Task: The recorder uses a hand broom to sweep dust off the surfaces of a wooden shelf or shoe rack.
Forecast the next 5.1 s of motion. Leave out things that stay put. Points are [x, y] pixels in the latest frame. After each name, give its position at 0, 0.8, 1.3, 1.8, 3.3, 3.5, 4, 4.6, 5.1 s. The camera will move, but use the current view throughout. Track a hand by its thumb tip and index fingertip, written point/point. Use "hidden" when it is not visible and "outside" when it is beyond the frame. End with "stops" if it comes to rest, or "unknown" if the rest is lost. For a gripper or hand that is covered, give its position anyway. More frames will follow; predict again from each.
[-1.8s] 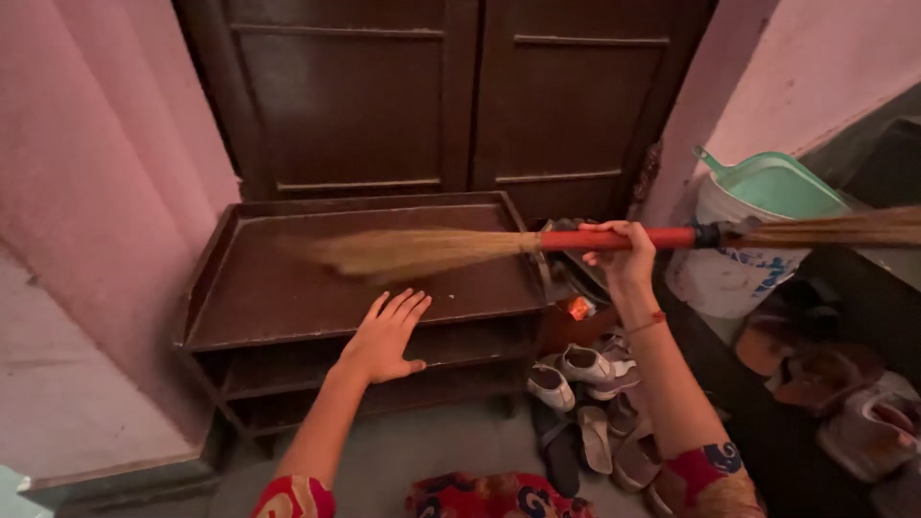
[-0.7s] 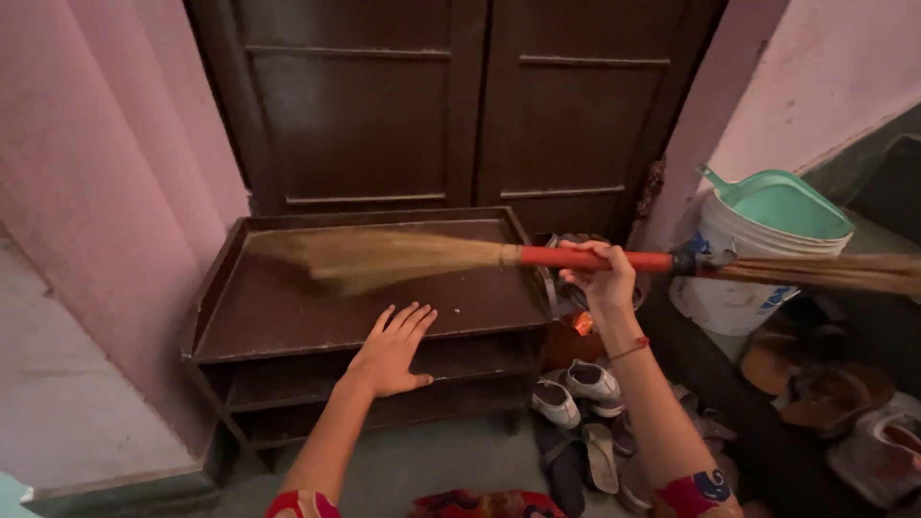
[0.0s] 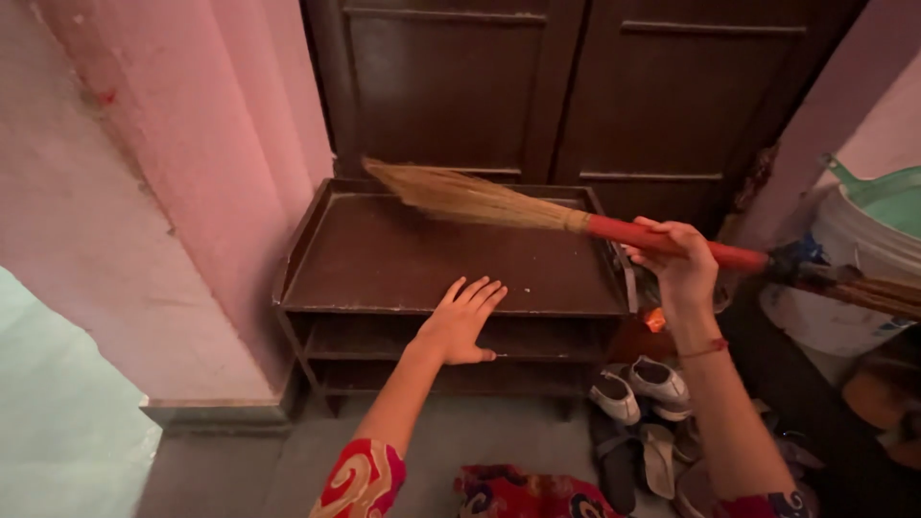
straw hand broom with red handle: [613, 230] [587, 239] [545, 241] [539, 250] [618, 229] [606, 228] [590, 251] [764, 264] [703, 285]
right hand: [680, 230]/[658, 230] [656, 228]/[632, 232] [612, 221]/[584, 229] [611, 225]/[585, 236] [706, 209]/[670, 217] [684, 223]/[651, 223] [666, 236]/[634, 240] [885, 277]/[834, 274] [813, 291]/[769, 285]

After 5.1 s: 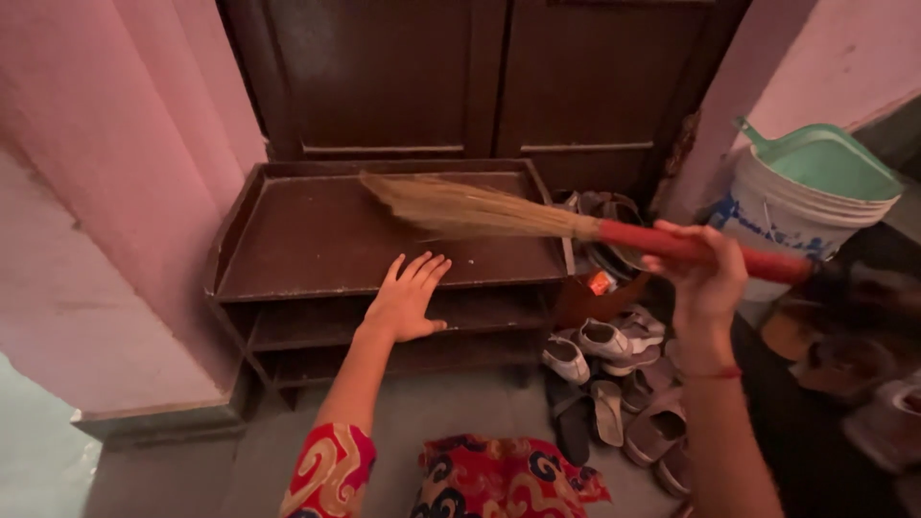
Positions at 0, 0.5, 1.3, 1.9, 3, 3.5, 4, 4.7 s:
straw hand broom with red handle: [626, 236] [637, 259] [641, 292] [641, 297] [562, 337] [651, 310] [661, 319] [673, 325]
left hand: [445, 327]/[445, 260] [429, 299]/[424, 275] [254, 290]/[238, 264] [243, 292]/[247, 280] [228, 297]/[248, 280] stops
right hand: [718, 232]/[682, 231] [723, 263]/[694, 261] [712, 321]/[690, 314] [710, 329]/[689, 322] [644, 338]/[619, 337] [718, 340]/[698, 334] [749, 349]/[721, 343] [757, 358]/[729, 353]

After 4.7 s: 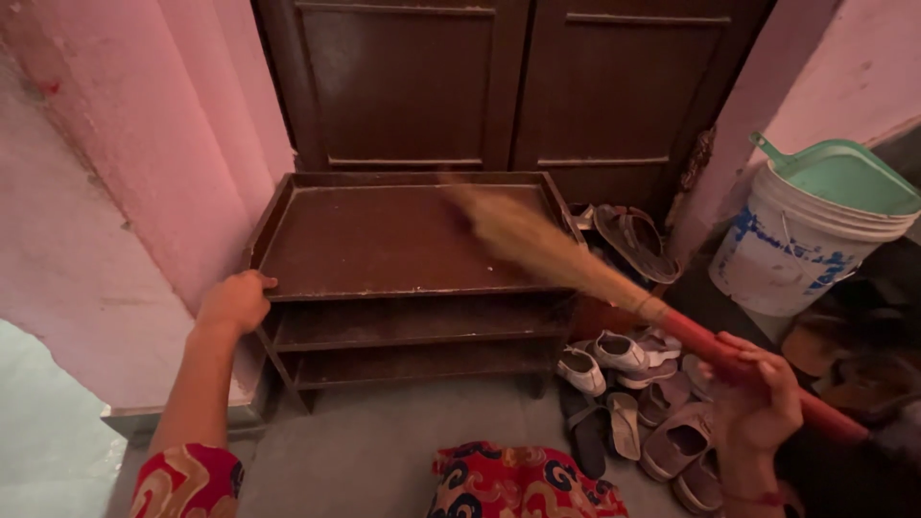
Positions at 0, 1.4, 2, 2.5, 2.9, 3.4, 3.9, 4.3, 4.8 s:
straw hand broom with red handle: [688, 332] [667, 322] [641, 336] [642, 304] [616, 326] [625, 306] [609, 319] [594, 323] [639, 310]
right hand: [772, 366]/[745, 360] [748, 354]/[722, 345] [725, 353]/[702, 350] [701, 333]/[687, 322] [695, 343]/[673, 337] [681, 330]/[664, 323] [684, 336]/[662, 329] [662, 336]/[642, 330] [719, 338]/[684, 322]

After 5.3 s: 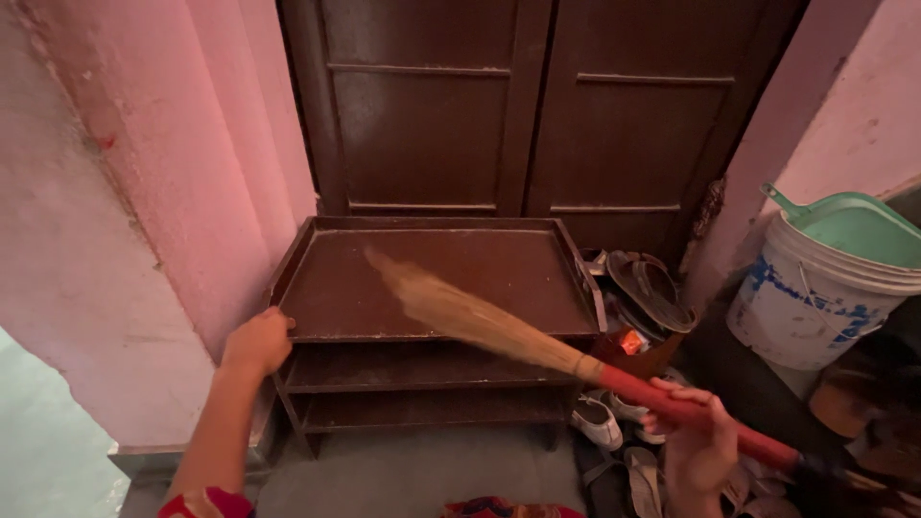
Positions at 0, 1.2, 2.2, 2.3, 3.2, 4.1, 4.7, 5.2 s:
straw hand broom with red handle: [626, 386] [575, 370] [633, 355] [626, 361] [663, 365] [653, 370] [644, 371] [603, 387]
right hand: [721, 399]/[676, 391] [647, 393]/[621, 378] [710, 387]/[674, 381] [708, 395]/[670, 387] [744, 400]/[713, 390] [739, 408]/[710, 397] [731, 410]/[699, 393] [690, 415]/[659, 400]

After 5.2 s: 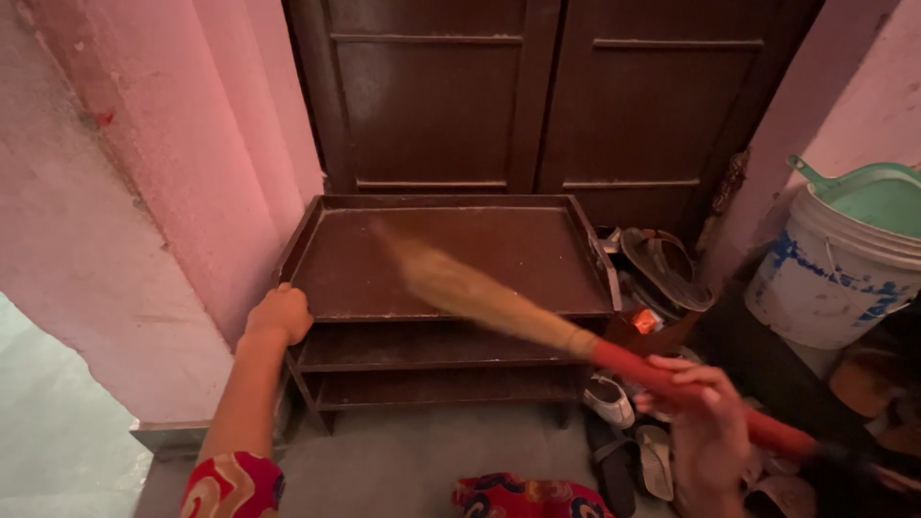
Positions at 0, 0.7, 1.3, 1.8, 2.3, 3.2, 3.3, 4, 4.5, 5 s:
straw hand broom with red handle: [622, 363] [680, 357] [686, 355] [646, 386] [714, 361] [711, 348] [719, 350] [686, 365] [706, 371] [711, 380]
left hand: [302, 316]/[299, 306] [303, 314]/[301, 306] [304, 313]/[301, 304] [300, 313]/[300, 307] [298, 311]/[299, 305] [307, 317]/[300, 296] [316, 318]/[299, 295] [550, 377]/[545, 314] [685, 378]/[694, 320] [666, 384]/[676, 327]
right hand: [713, 391]/[680, 376] [755, 404]/[729, 389] [778, 411]/[746, 396] [745, 420]/[710, 416] [825, 408]/[780, 400] [827, 388]/[771, 368] [824, 384]/[772, 364] [818, 402]/[742, 379] [776, 439]/[760, 402] [856, 453]/[787, 419]

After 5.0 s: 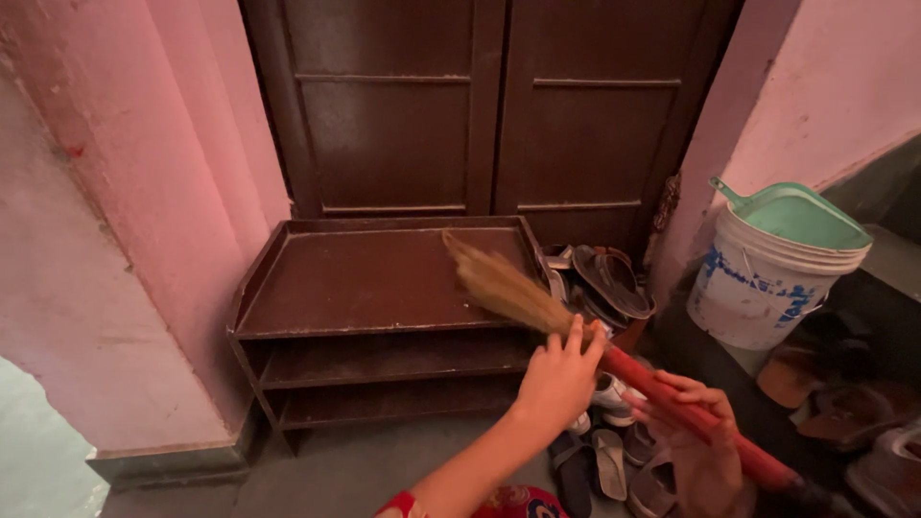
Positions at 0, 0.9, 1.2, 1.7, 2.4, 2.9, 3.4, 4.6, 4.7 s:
straw hand broom with red handle: [623, 367] [617, 359] [598, 360] [518, 350] [562, 356] [541, 360] [537, 320] [519, 270] [518, 271]
left hand: [591, 375]/[596, 324] [594, 392]/[601, 323] [572, 381]/[569, 319] [502, 370]/[489, 316] [529, 360]/[539, 323] [503, 360]/[519, 331] [487, 340]/[484, 299] [445, 375]/[432, 307] [444, 376]/[432, 307]
right hand: [727, 415]/[681, 394] [706, 416]/[663, 388] [676, 399]/[631, 375] [585, 379]/[549, 363] [649, 376]/[593, 355] [526, 421]/[540, 396] [545, 341]/[540, 305] [531, 283]/[517, 257] [530, 284]/[517, 257]

